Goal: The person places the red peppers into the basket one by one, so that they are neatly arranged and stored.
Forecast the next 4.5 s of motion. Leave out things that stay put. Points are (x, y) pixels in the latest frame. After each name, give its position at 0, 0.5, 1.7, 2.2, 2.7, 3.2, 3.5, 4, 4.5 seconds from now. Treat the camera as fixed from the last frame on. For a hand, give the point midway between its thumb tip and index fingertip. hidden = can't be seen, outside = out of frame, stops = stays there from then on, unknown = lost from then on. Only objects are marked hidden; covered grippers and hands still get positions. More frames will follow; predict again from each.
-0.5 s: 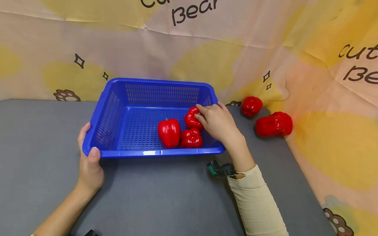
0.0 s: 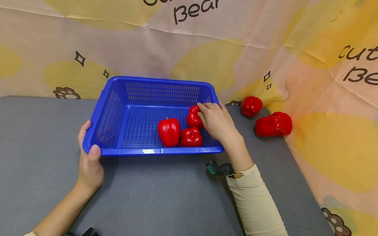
red bell pepper: (269, 127) (269, 127) hidden (261, 121) (252, 122) (251, 120) (245, 119) (243, 119) (248, 115)
right hand: (195, 109) (193, 110) (262, 101) (256, 107) (255, 110) (247, 110) (237, 111) (235, 115) (243, 108)

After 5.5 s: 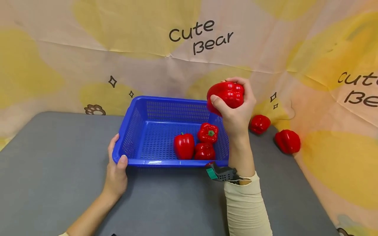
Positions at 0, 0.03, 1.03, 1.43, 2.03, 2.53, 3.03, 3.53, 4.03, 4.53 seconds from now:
red bell pepper: (226, 97) (224, 98) (187, 120) (185, 126) (185, 123) (187, 123) (187, 125) (188, 125) (186, 128) (186, 128)
right hand: (218, 89) (216, 90) (178, 108) (177, 115) (177, 115) (178, 116) (178, 118) stops

